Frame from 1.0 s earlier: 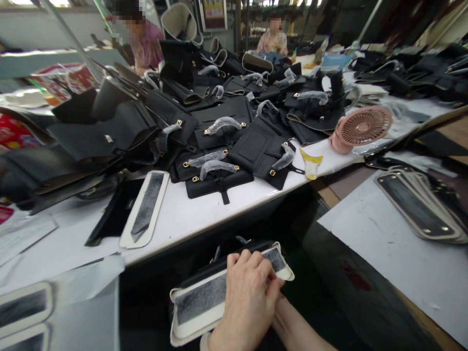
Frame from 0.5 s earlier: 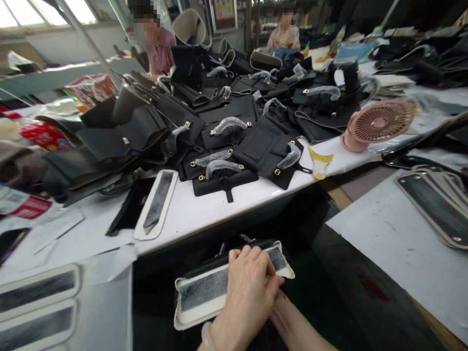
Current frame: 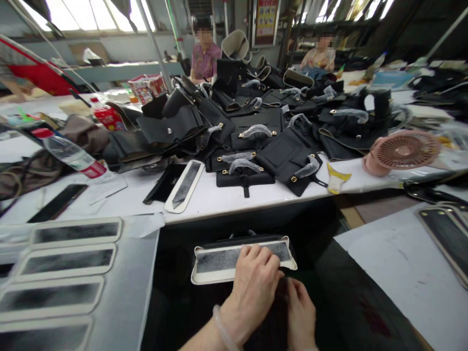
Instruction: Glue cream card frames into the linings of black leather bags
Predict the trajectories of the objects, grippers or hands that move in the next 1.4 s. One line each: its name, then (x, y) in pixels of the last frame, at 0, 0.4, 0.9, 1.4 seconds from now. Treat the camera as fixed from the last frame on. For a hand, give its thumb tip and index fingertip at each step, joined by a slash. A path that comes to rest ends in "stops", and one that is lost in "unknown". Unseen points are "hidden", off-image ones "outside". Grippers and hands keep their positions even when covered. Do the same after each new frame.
black leather bag with cream-edged base: (238, 271) (245, 271) stops
left hand: (277, 270)/(276, 273) (248, 274)/(249, 280) (246, 267)/(246, 278) (239, 271)/(239, 280)

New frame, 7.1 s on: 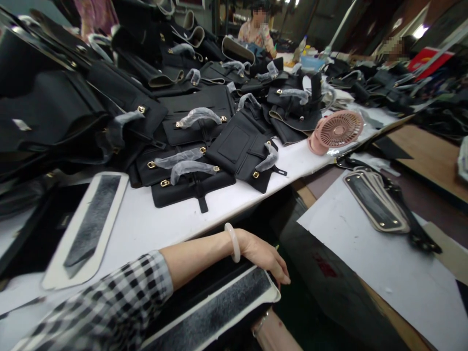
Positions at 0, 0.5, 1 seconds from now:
yellow curved scraper tool: hidden (293, 290) (292, 318)
left hand: (289, 287)/(288, 288) (284, 291)/(288, 285) (271, 298)/(291, 275)

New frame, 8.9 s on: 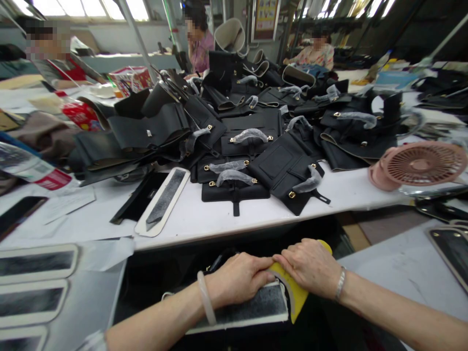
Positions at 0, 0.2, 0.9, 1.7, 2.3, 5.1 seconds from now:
yellow curved scraper tool: (298, 281) (299, 283) (298, 309) (302, 281) (299, 282) (205, 283)
left hand: (275, 275)/(275, 281) (277, 276)/(277, 279) (275, 271)/(278, 280) (273, 283)/(280, 280) (274, 285)/(279, 282) unknown
right hand: (276, 254)/(289, 265) (277, 257)/(289, 268) (285, 278)/(291, 293) (284, 280)/(281, 272) (283, 277)/(277, 269) (187, 285)/(207, 276)

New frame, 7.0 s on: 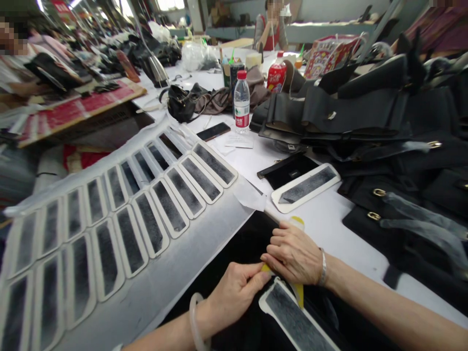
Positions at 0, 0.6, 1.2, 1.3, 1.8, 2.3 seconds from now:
black leather bag with cream-edged base: (294, 324) (294, 327) (298, 346) (298, 346) (302, 341) (303, 336)
yellow curved scraper tool: (291, 265) (292, 271) (294, 298) (294, 300) (313, 317) (297, 266)
left hand: (269, 273)/(266, 295) (270, 278)/(257, 297) (274, 265)/(278, 286) (274, 267)/(281, 284) (276, 283)/(291, 278) (279, 283)/(295, 282)
right hand: (263, 256)/(278, 262) (267, 258)/(280, 268) (275, 268)/(285, 285) (276, 269)/(285, 285) (295, 269)/(304, 293) (280, 270)/(280, 259)

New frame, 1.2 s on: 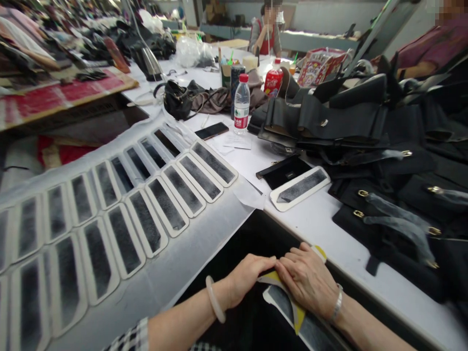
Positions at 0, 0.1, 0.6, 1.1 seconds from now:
yellow curved scraper tool: (294, 289) (294, 290) (311, 305) (296, 260)
left hand: (277, 259)/(280, 279) (277, 261)/(283, 276) (279, 276)/(291, 271) (281, 275)/(295, 274)
right hand: (277, 263)/(284, 278) (278, 263)/(284, 278) (294, 263)/(301, 285) (282, 264)/(279, 255)

